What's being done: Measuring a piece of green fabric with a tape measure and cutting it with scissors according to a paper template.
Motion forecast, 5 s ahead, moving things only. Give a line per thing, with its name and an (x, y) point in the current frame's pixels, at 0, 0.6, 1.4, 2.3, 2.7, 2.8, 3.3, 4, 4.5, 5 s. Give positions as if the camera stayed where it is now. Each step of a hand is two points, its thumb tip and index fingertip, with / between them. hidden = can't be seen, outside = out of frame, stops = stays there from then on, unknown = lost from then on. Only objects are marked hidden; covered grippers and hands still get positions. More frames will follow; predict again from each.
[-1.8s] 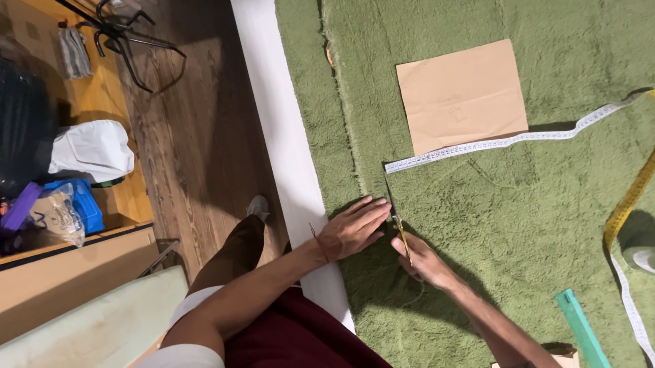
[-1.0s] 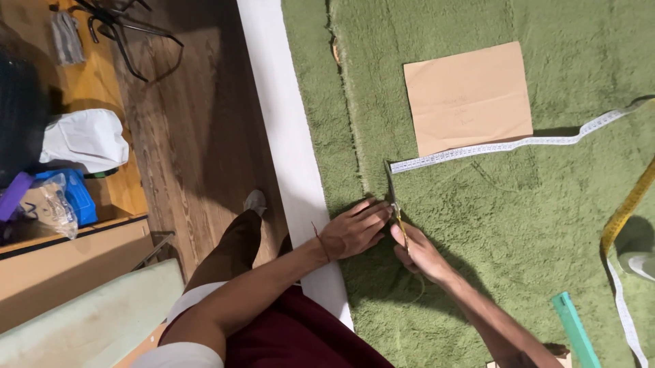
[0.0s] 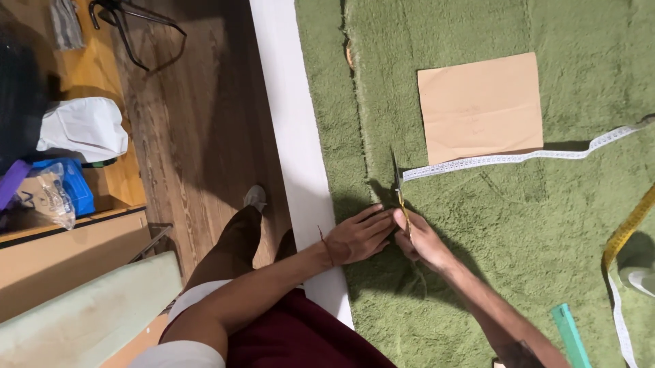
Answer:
gold-handled scissors: (400, 195) (397, 183) (391, 165) (394, 144) (397, 137) (397, 135) (394, 126) (397, 131) (390, 161) (368, 170)
orange half-round tailor's chalk: (349, 56) (349, 56) (349, 56) (349, 56) (349, 56) (349, 56) (349, 56) (313, 39) (264, 19) (224, 40)
left hand: (385, 243)/(393, 229) (384, 244)/(390, 229) (383, 250)/(392, 229) (384, 251)/(394, 234) (386, 249)/(396, 235) (385, 248)/(396, 234) (387, 199)/(391, 188) (307, 43)/(297, 35) (271, 8)/outside (362, 212)/(366, 183)
right hand: (400, 215)/(389, 224) (397, 201)/(397, 217) (394, 180)/(389, 197) (397, 155)/(393, 176) (400, 147)/(393, 169) (397, 148)/(395, 168) (397, 140)/(391, 158) (400, 142)/(394, 163) (397, 171)/(390, 190) (373, 182)/(363, 196)

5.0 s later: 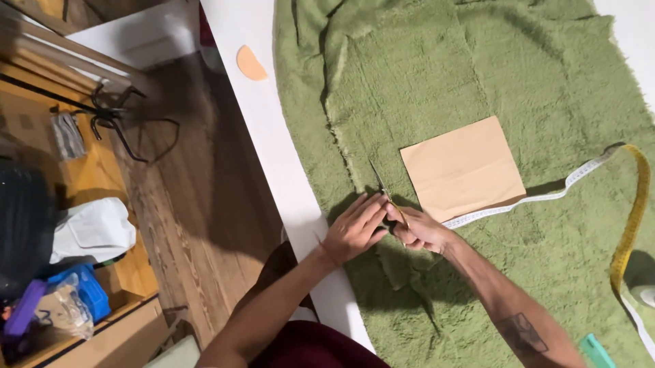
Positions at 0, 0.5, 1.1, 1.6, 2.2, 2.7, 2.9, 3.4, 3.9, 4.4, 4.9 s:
gold-handled scissors: (385, 194) (360, 229) (372, 226) (383, 260) (373, 321) (391, 267) (395, 261) outside (372, 301) (371, 284) (368, 281)
white and yellow tape measure: (534, 198) (534, 198) (534, 198) (534, 198) (534, 198) (474, 217) (483, 213) (520, 261) (557, 255) stops
left hand: (386, 235)/(387, 207) (369, 309)/(368, 275) (375, 319)/(378, 283) (376, 311)/(378, 280) (331, 208)/(349, 173) (314, 226)/(332, 216) (337, 227)/(350, 218) (381, 252)/(409, 239) (386, 254)/(394, 251) (388, 259)/(400, 254) (394, 258)/(400, 255)
right hand: (392, 205)/(384, 219) (363, 246)/(364, 261) (373, 247)/(369, 253) (398, 279)/(388, 293) (348, 309)/(360, 316) (366, 246)/(381, 273) (369, 244)/(385, 270) outside (369, 311)/(345, 305) (372, 291)/(342, 290) (365, 288)/(337, 291)

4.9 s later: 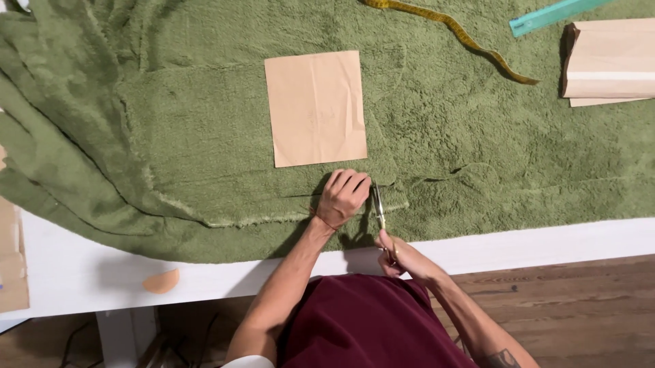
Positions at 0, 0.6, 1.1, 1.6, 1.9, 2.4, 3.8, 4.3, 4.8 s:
gold-handled scissors: (381, 220) (380, 207) (380, 208) (380, 201) (382, 197) (379, 188) (377, 179) (371, 168) (373, 167)
left hand: (367, 187)/(366, 179) (370, 186)/(369, 178) (366, 189)/(369, 180) (369, 193)/(372, 182) (370, 195)/(372, 184) (369, 196)/(369, 188) (371, 211)/(370, 195) (373, 216)/(369, 194) (376, 220)/(372, 195)
right hand: (384, 231)/(378, 252) (380, 217)/(380, 237) (378, 221)/(380, 235) (382, 213)/(381, 228) (382, 209)/(385, 226) (381, 201)/(381, 219) (377, 187)/(374, 207) (373, 179)/(367, 199) (372, 174)/(370, 195)

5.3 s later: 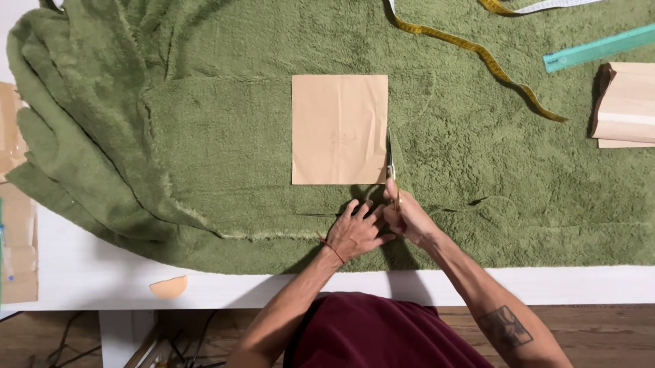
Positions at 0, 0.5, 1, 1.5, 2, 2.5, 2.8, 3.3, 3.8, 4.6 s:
gold-handled scissors: (391, 171) (391, 160) (393, 157) (394, 140) (389, 129) (389, 129) (387, 118) (383, 115) (385, 102) (439, 86)
left hand: (390, 239)/(375, 222) (389, 242)/(374, 225) (392, 246)/(382, 222) (390, 247)/(383, 220) (388, 250)/(383, 219) (389, 252)/(385, 218) (386, 252)/(383, 219) (385, 251)/(382, 218) (382, 254)/(379, 220) (371, 247)/(370, 219)
right hand: (391, 179)/(386, 200) (390, 171)/(385, 191) (391, 166)/(383, 182) (391, 148)/(380, 170) (389, 138)/(382, 160) (387, 135)/(390, 157) (389, 124)/(390, 150) (384, 121)/(384, 146) (386, 111)/(385, 135) (410, 112)/(434, 100)

